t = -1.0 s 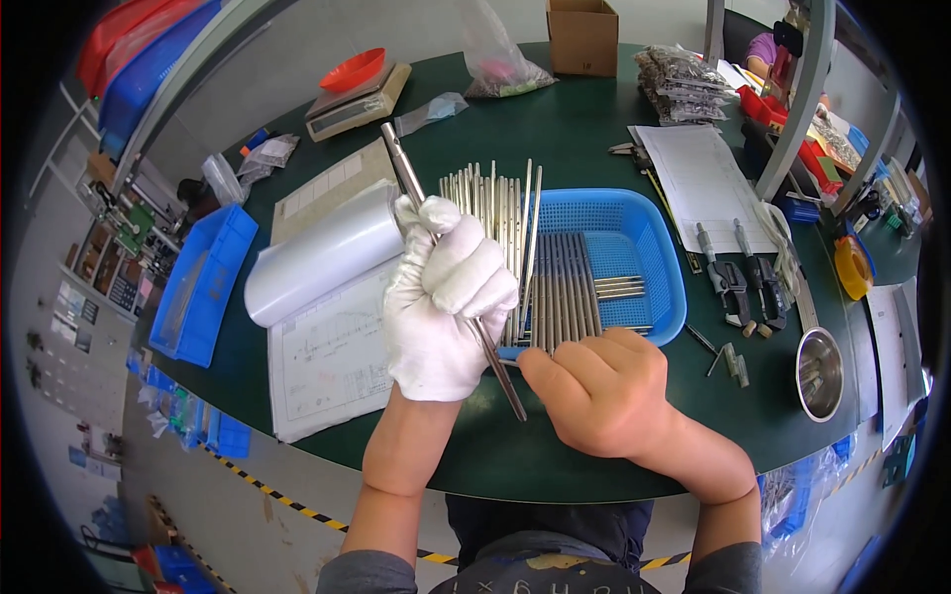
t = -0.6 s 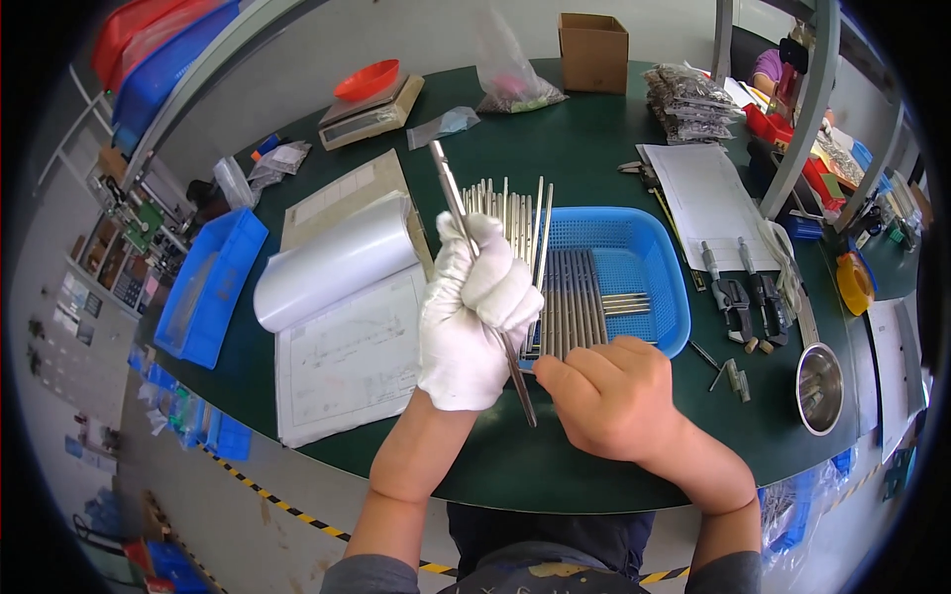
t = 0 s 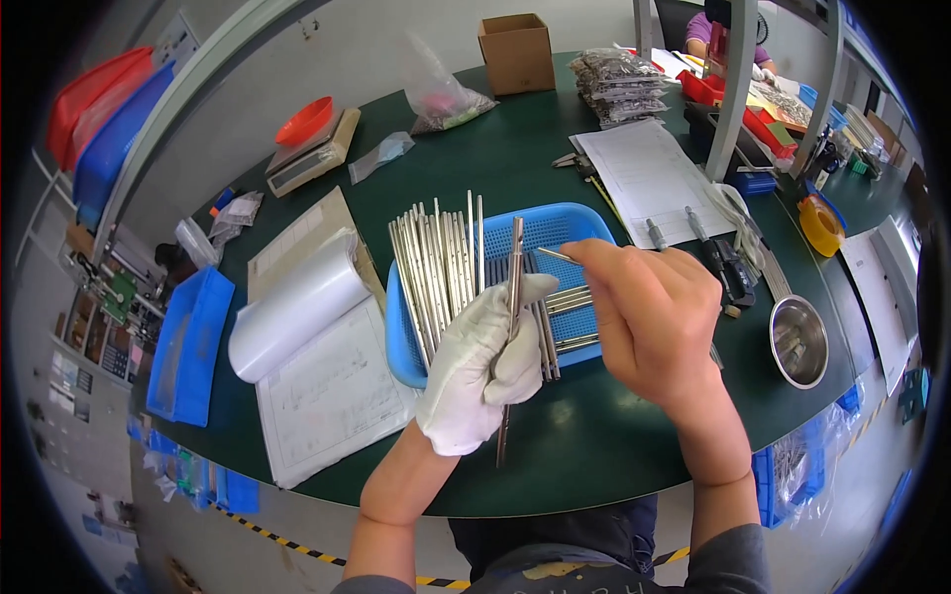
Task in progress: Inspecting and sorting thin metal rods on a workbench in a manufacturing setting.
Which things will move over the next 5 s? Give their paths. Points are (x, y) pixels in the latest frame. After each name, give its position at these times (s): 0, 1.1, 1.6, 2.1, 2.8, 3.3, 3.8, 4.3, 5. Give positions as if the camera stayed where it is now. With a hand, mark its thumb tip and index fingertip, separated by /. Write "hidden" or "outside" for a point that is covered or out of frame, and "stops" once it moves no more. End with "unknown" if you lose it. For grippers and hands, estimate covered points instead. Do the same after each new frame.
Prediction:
long steel rod: (511, 334) (476, 349) (537, 351) (555, 295) stops
long steel rod: hidden hidden hidden (517, 239) (500, 280) (513, 319) (499, 311) (497, 315) (447, 315)
small metal gauge pin: (559, 255) (706, 183) (716, 177) (664, 209) (583, 257) (547, 283) (523, 301) (516, 307) (495, 342)
left hand: (495, 297)/(551, 285) (484, 273)/(487, 323) (551, 304)/(568, 297) (510, 244)/(508, 242) (497, 284)/(534, 264) (509, 320)/(544, 289) (509, 320)/(516, 270) (511, 323)/(505, 271) (410, 276)/(440, 270)
right hand: (601, 282)/(581, 255) (724, 203)/(711, 187) (738, 202)/(718, 173) (747, 203)/(724, 186) (607, 265)/(594, 251) (579, 286)/(571, 278) (562, 307)/(555, 298) (561, 329)/(540, 306) (539, 339)/(524, 331)

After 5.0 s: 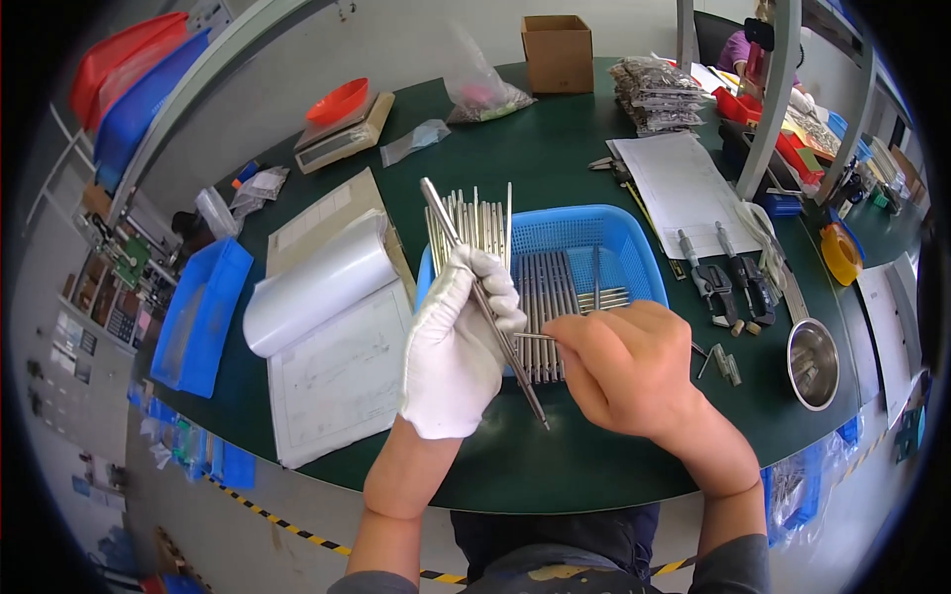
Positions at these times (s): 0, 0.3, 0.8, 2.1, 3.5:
long steel rod: (484, 304) (453, 297) (447, 296) (392, 313) (533, 290)
small metal gauge pin: (532, 336) (523, 349) (532, 345) (501, 409) (717, 274)
left hand: (450, 261)/(482, 258) (403, 254)/(422, 243) (398, 254)/(420, 244) (329, 243)/(339, 248) (537, 244)/(534, 223)
right hand: (575, 336)/(564, 326) (565, 350)/(552, 343) (572, 343)/(561, 338) (541, 409)/(528, 399) (739, 285)/(736, 276)

